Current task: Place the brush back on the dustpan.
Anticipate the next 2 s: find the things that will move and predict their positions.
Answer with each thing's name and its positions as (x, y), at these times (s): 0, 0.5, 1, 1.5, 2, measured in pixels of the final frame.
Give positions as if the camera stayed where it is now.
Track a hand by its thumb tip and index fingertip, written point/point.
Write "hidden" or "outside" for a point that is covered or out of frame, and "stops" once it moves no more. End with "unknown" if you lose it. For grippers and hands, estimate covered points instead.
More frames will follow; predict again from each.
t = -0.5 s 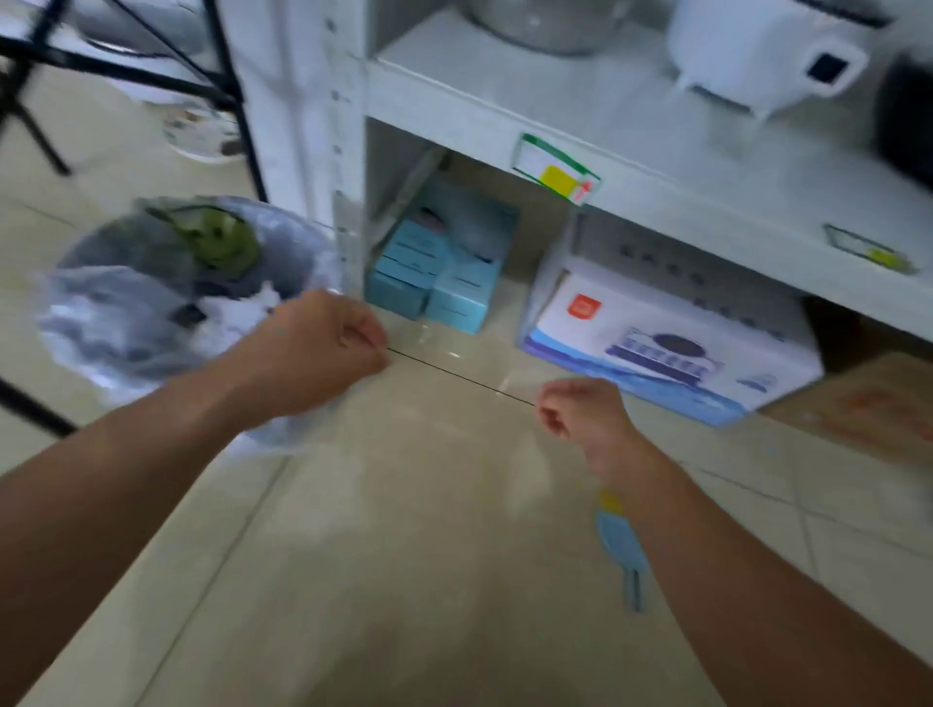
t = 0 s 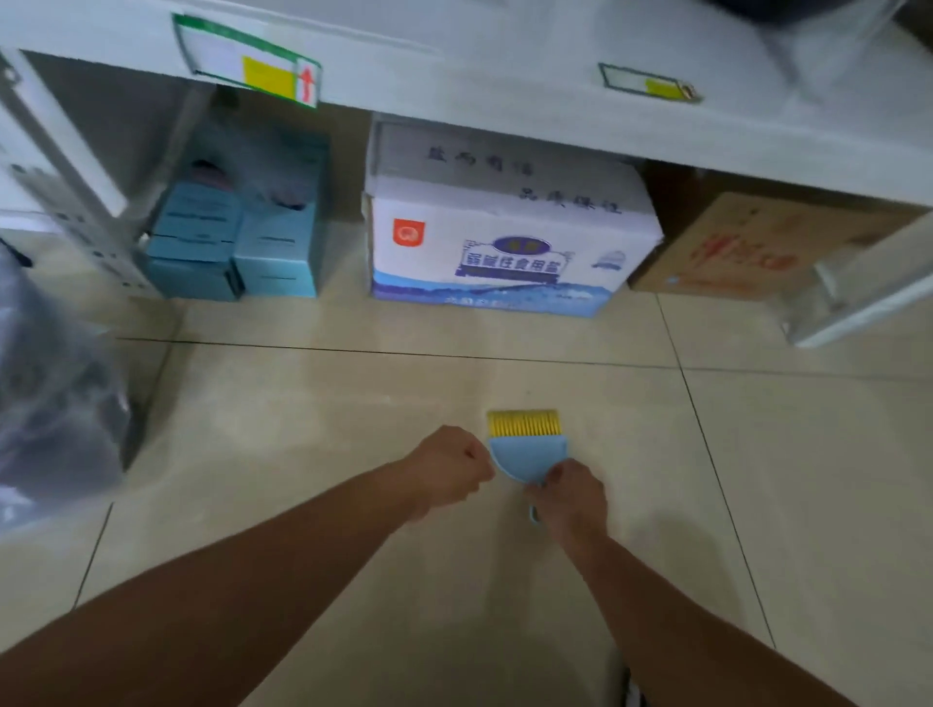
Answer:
small blue brush with yellow bristles: (526, 453) (493, 423) hidden hidden hidden
left hand: (484, 477)/(486, 478) (484, 436)/(485, 445) outside unknown
right hand: (529, 488)/(542, 488) (482, 465)/(505, 462) outside unknown

